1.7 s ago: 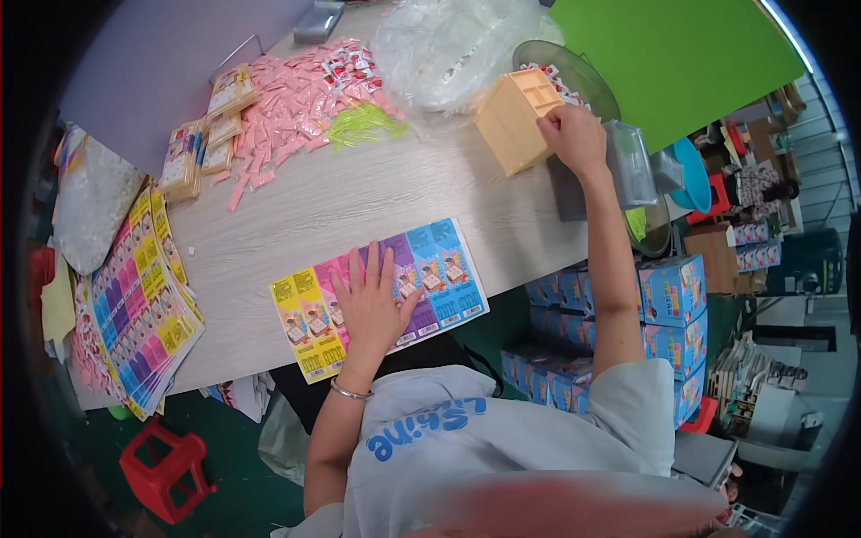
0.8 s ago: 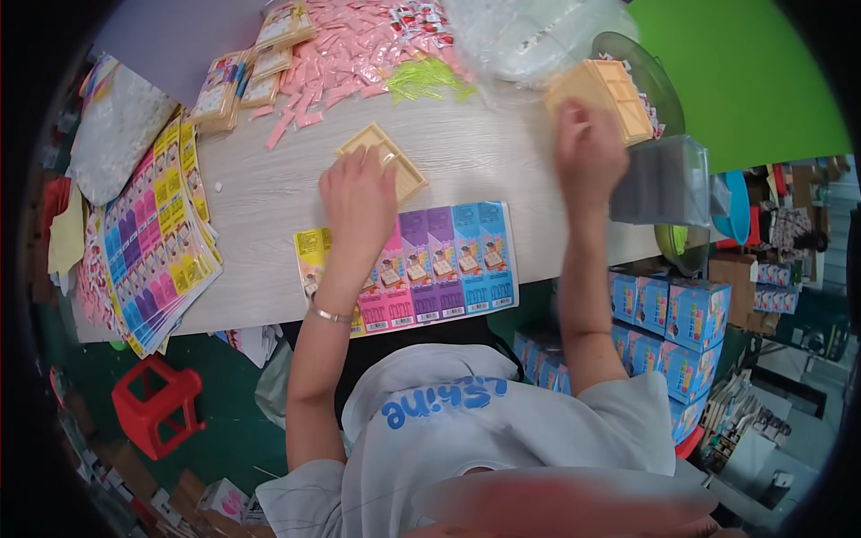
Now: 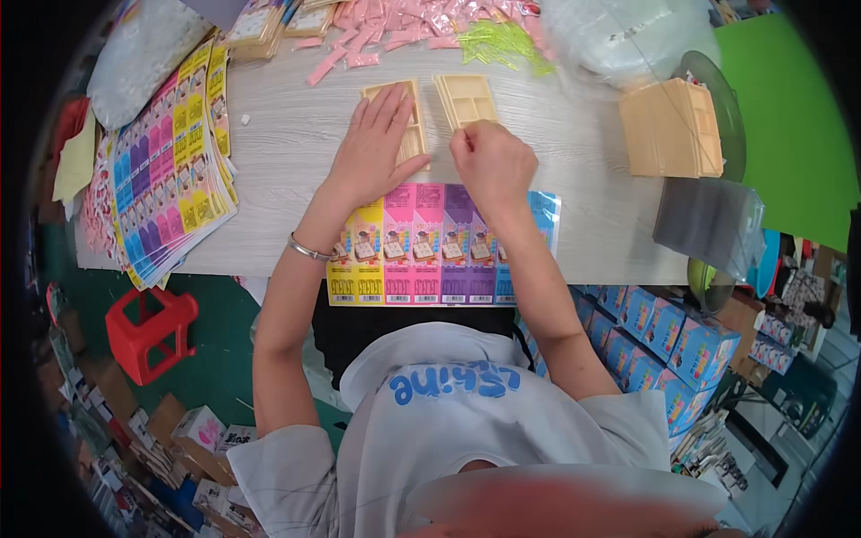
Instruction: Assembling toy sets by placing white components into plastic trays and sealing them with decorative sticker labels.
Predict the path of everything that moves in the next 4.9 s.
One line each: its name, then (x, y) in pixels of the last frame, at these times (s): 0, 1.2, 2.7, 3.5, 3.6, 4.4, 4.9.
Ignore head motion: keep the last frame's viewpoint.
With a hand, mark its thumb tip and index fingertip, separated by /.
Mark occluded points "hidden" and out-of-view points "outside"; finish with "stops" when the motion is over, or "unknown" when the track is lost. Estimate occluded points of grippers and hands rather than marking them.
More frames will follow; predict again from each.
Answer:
beige plastic compartment tray: (394, 125) (383, 113) (357, 122) stops
beige plastic compartment tray: (467, 106) (445, 114) (417, 112) stops
beige plastic compartment tray: hidden (542, 117) (480, 119) stops
beige plastic compartment tray: hidden hidden hidden (697, 117) (700, 116) (579, 136) (583, 144)
left hand: (425, 155)/(407, 94) (429, 117)/(428, 86) (521, 159)/(522, 104) (523, 138)/(531, 105) (523, 140)/(531, 107) (566, 161)/(572, 126) (581, 176)/(582, 140)
right hand: (480, 128)/(489, 139) (535, 146)/(541, 153) (603, 129)/(615, 125) (695, 140)/(697, 150) (699, 140)/(700, 150) (616, 98)/(624, 89) (621, 42)/(624, 38)

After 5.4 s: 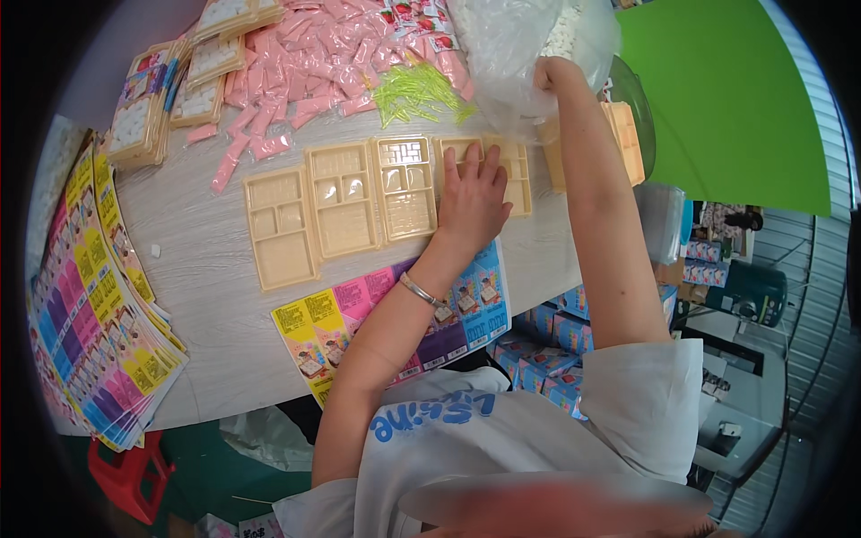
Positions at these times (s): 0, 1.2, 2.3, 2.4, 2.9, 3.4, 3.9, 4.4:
handful of small white pieces: hidden (564, 68) (516, 204) (515, 202) (523, 206) stops
left hand: (529, 206)/(523, 171) (499, 227)/(497, 179) (507, 219)/(509, 175) (507, 218)/(510, 175) (508, 235)/(510, 189) unknown
right hand: (572, 96)/(572, 99) (584, 39)/(575, 40) (542, 168)/(533, 168) (541, 168)/(533, 168) (569, 173)/(558, 169) (539, 205)/(542, 194) (521, 218)/(530, 210) (527, 215)/(532, 204)

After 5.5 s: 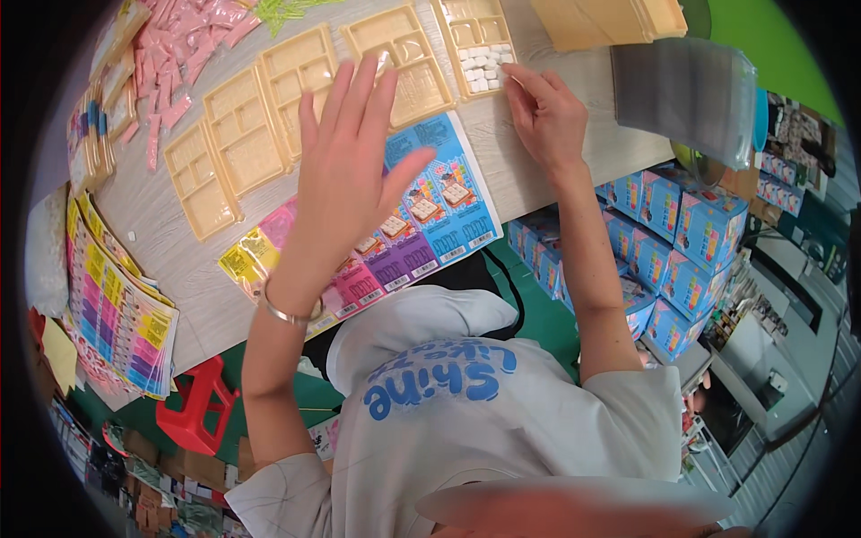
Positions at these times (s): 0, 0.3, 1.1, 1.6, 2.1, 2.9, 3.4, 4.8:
handful of small white pieces: hidden hidden hidden (446, 44) (416, 79) (398, 102) (409, 98) (409, 98)
left hand: (436, 154)/(400, 70) (434, 242)/(423, 190) (436, 244)/(427, 195) (403, 150)/(393, 120) (406, 124)/(394, 97) (374, 105)/(382, 81) (414, 109)/(395, 59) (386, 112)/(390, 100)
right hand: (509, 82)/(506, 66) outside outside outside/(431, 2) (448, 44)/(432, 41) (464, 22)/(443, 26) (417, 77)/(418, 62) (439, 25)/(420, 22)

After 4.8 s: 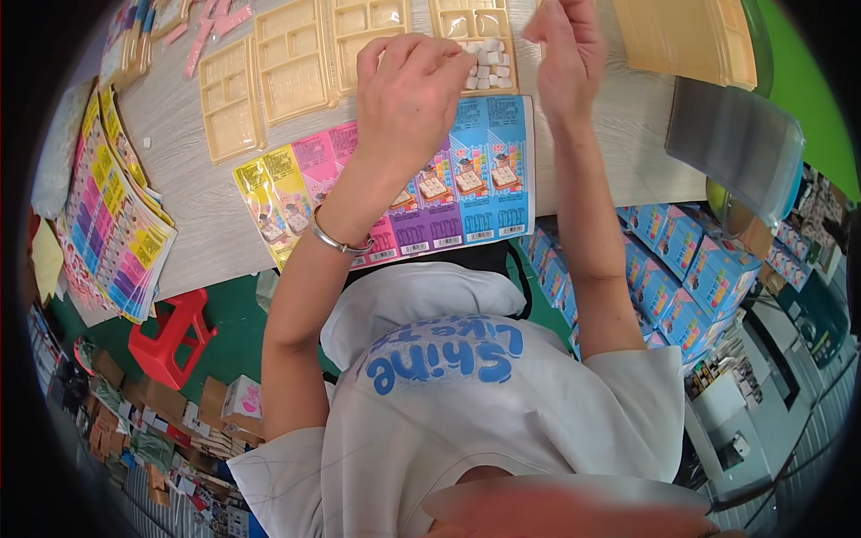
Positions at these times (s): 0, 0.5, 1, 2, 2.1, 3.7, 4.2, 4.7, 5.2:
beige plastic compartment tray: (293, 61) (293, 61) (293, 61) (293, 61) (293, 61) (265, 58) (283, 72) (262, 90) (262, 90)
handful of small white pieces: (487, 65) (483, 61) (488, 60) (472, 60) stops
handful of small white pieces: hidden hidden hidden hidden hidden hidden outside (386, 47) (377, 64)
left hand: (457, 72)/(465, 61) (469, 50)/(463, 41) (475, 100)/(476, 41) (454, 80)/(466, 22) (454, 83)/(464, 23) (346, 68)/outside (401, 82)/(376, 11) (401, 83)/(368, 18) (395, 90)/(355, 20)
right hand: (538, 4)/outside (501, 49)/(497, 34) (513, 59)/(499, 42) (496, 72)/(482, 43) (496, 74)/(489, 45) unknown

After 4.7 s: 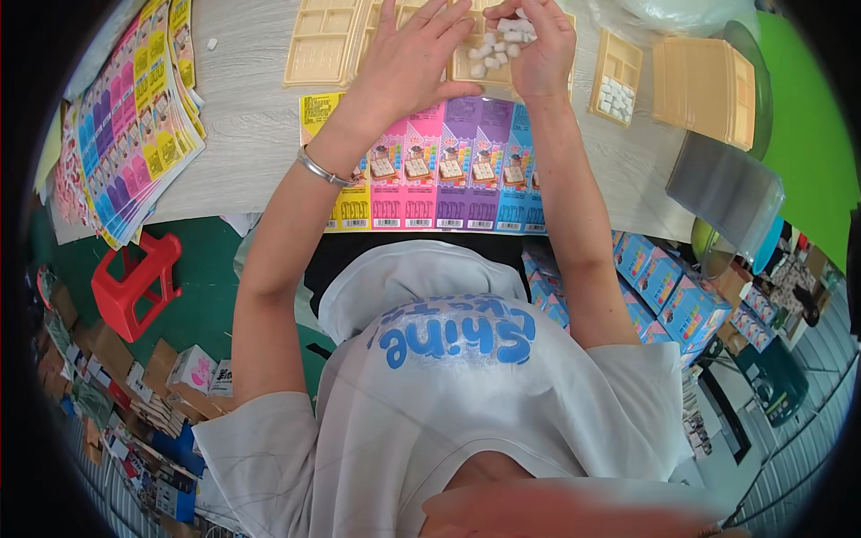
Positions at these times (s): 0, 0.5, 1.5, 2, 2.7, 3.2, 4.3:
handful of small white pieces: (502, 42) (488, 52) (490, 66) (478, 59) (474, 51) stops
left hand: (478, 78)/(479, 15) (477, 81)/(475, 12) (477, 72)/(479, 59) (456, 70)/(460, 58) (427, 59)/(441, 42) (452, 61)/(472, 20) (457, 47)/(457, 32)
right hand: (523, 1)/(512, 6) (504, 9)/outside (514, 63)/(512, 52) (503, 71)/(502, 60) (502, 94)/(516, 95) (473, 78)/(477, 66) (483, 34)/(489, 28)

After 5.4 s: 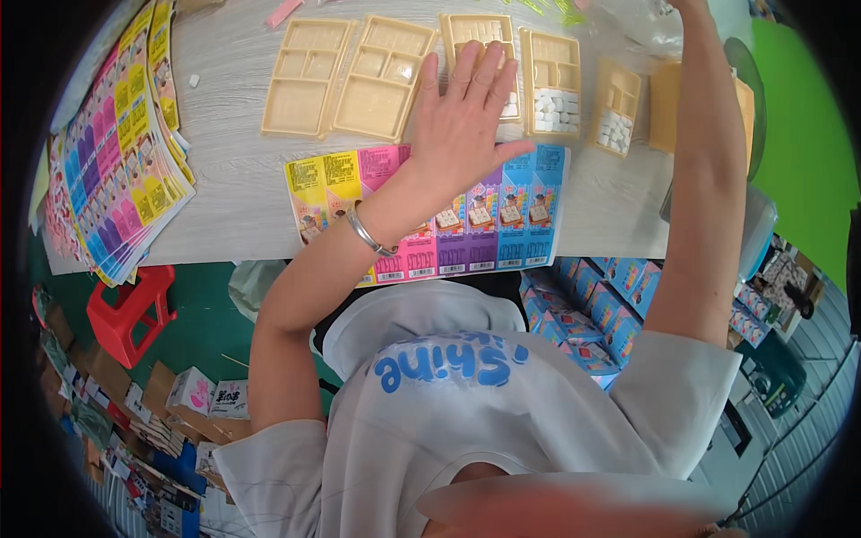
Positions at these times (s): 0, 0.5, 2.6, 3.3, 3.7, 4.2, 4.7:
beige plastic compartment tray: (383, 78) (383, 78) (402, 60) (398, 67) (388, 72) stops
handful of small white pieces: (507, 101) (493, 93) (485, 92) (485, 92) (485, 92) hidden hidden
handful of small white pieces: hidden hidden hidden hidden (701, 24) (447, 64) (409, 89)
left hand: (520, 146)/(510, 69) (479, 110)/(488, 72) (411, 98)/(394, 31) (413, 100)/(404, 33) (379, 99)/(369, 34) (393, 117)/(373, 47) (404, 112)/(382, 52)
right hand: outside outside outside outside (704, 4)/outside (467, 23)/(460, 13) (449, 44)/(441, 33)

